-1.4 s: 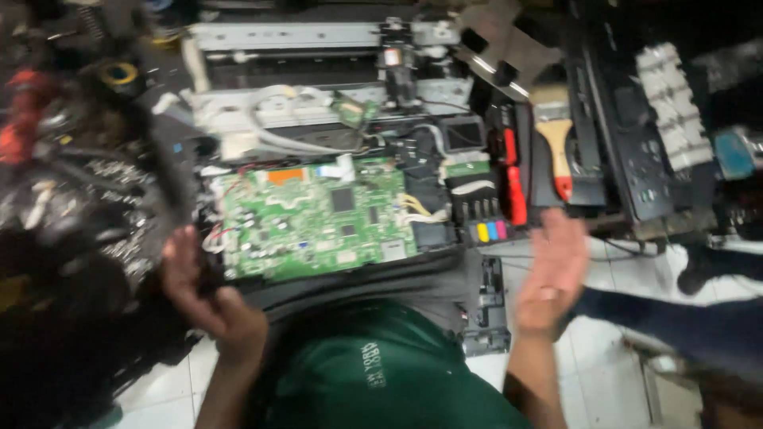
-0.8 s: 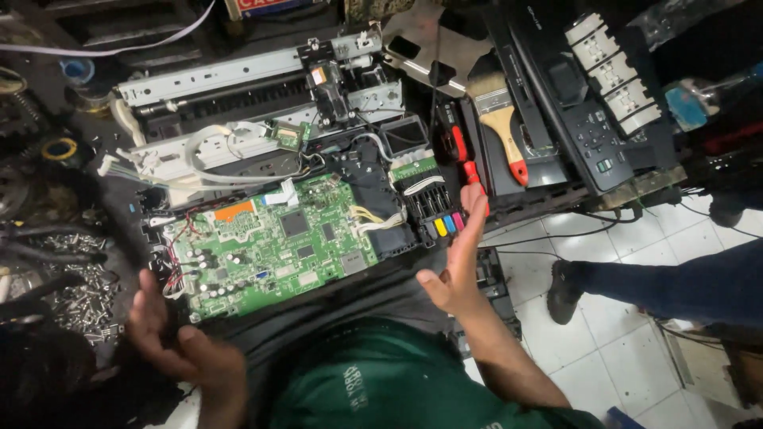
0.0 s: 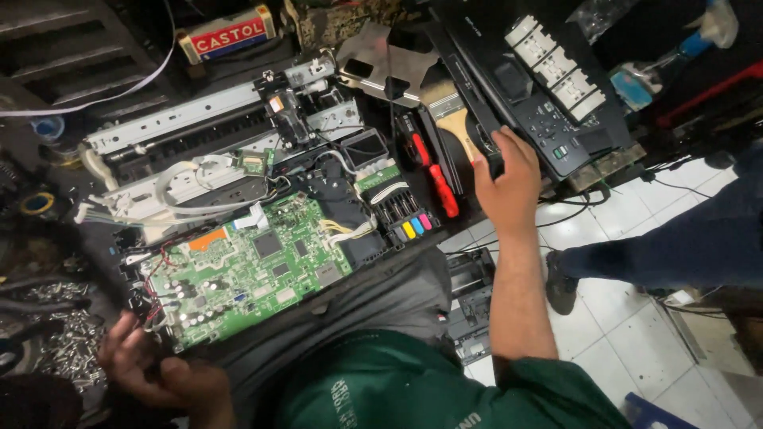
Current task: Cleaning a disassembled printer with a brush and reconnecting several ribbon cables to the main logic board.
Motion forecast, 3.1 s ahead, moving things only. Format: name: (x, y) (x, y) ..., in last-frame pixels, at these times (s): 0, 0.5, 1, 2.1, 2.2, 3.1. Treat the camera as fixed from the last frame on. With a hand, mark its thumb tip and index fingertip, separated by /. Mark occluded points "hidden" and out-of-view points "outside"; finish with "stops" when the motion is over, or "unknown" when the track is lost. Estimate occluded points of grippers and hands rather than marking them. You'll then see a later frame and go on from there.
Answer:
wooden paintbrush with red handle tip: (455, 124) (455, 124) (455, 124) (455, 124) (455, 124) (475, 114)
right hand: (481, 156)/(494, 133) (496, 128)/(529, 89) (420, 131)/(439, 76) (548, 169)/(553, 161) (538, 166)/(607, 152) (508, 149)/(504, 132)

